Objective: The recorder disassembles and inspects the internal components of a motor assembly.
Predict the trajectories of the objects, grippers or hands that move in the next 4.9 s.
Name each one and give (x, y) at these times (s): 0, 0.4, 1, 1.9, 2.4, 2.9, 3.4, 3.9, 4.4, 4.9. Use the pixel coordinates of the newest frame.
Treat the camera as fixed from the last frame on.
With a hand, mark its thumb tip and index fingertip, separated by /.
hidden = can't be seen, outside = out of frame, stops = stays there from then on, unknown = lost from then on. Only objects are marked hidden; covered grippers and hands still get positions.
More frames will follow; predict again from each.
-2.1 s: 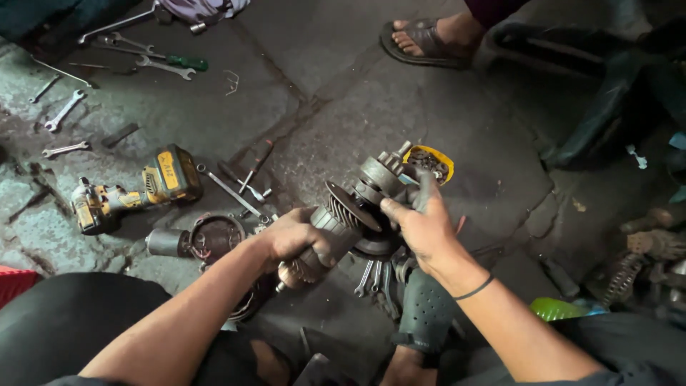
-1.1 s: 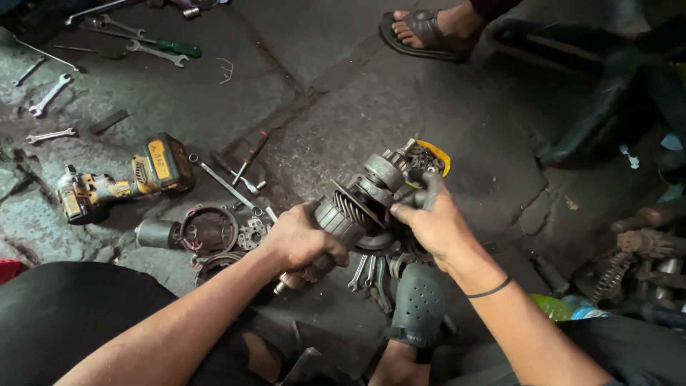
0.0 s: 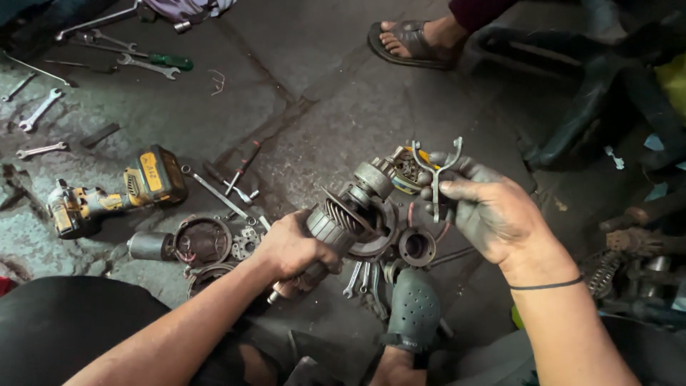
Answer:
Y-shaped metal fork lever: (436, 175) (429, 176) (404, 165) (340, 132) (417, 166) (428, 166) (415, 169) (411, 171) (418, 168) (407, 169)
right hand: (447, 187)/(434, 163) (442, 180)/(426, 171) (397, 170)/(391, 152) (345, 151)/(339, 100) (431, 179)/(418, 147) (407, 175)/(410, 169) (385, 178)/(384, 166) (377, 173)/(385, 166) (396, 175)/(393, 161) (381, 179)/(389, 170)

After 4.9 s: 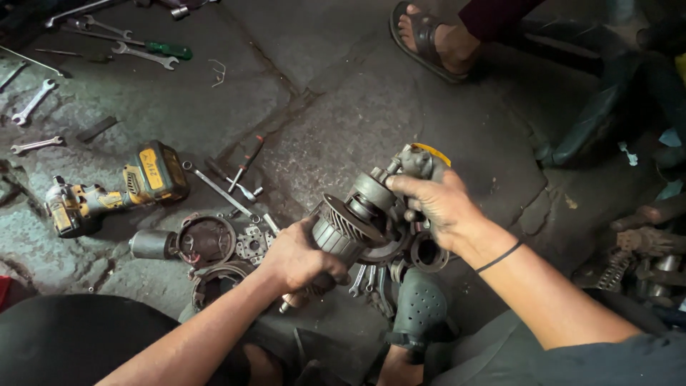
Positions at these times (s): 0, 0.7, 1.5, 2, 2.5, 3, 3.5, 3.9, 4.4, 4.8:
Y-shaped metal fork lever: (420, 172) (417, 167) (413, 162) (411, 164) (419, 163) (432, 153) (423, 163) (411, 165) stops
right hand: (392, 182)/(400, 172) (389, 180)/(395, 172) (395, 176)/(397, 158) (380, 177)/(387, 171) (397, 175)/(394, 160) (414, 165)/(430, 131) (398, 172)/(395, 163) (381, 174)/(391, 156) (400, 184)/(403, 162) (373, 172)/(396, 154)

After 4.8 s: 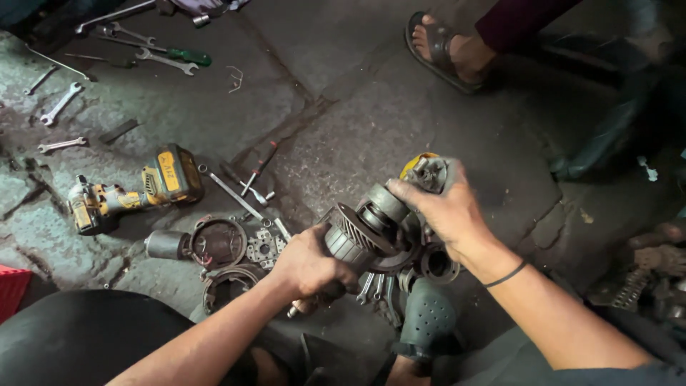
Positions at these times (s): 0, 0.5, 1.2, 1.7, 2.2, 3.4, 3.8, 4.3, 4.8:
Y-shaped metal fork lever: (434, 180) (442, 175) (430, 180) (438, 174) (443, 173) (446, 168) (449, 165) (418, 235) (409, 233)
right hand: (394, 185)/(418, 168) (427, 185)/(426, 169) (397, 187)/(411, 171) (413, 183)/(417, 167) (429, 187)/(426, 166) (427, 176)/(438, 144) (430, 174)/(445, 150) (429, 255)/(418, 223) (397, 241)/(412, 219)

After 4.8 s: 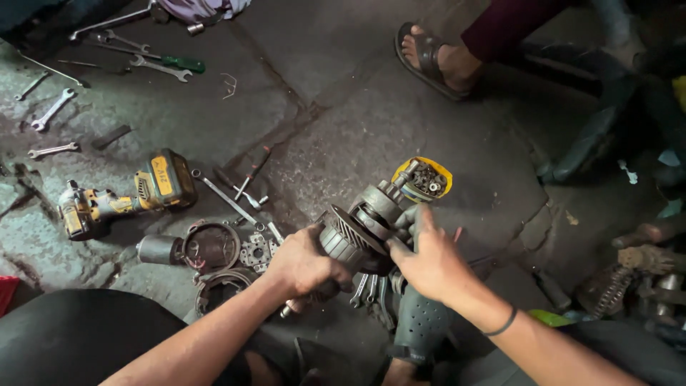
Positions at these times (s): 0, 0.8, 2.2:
right hand: (392, 242)/(406, 221) (383, 242)/(380, 243) (388, 230)/(391, 222)

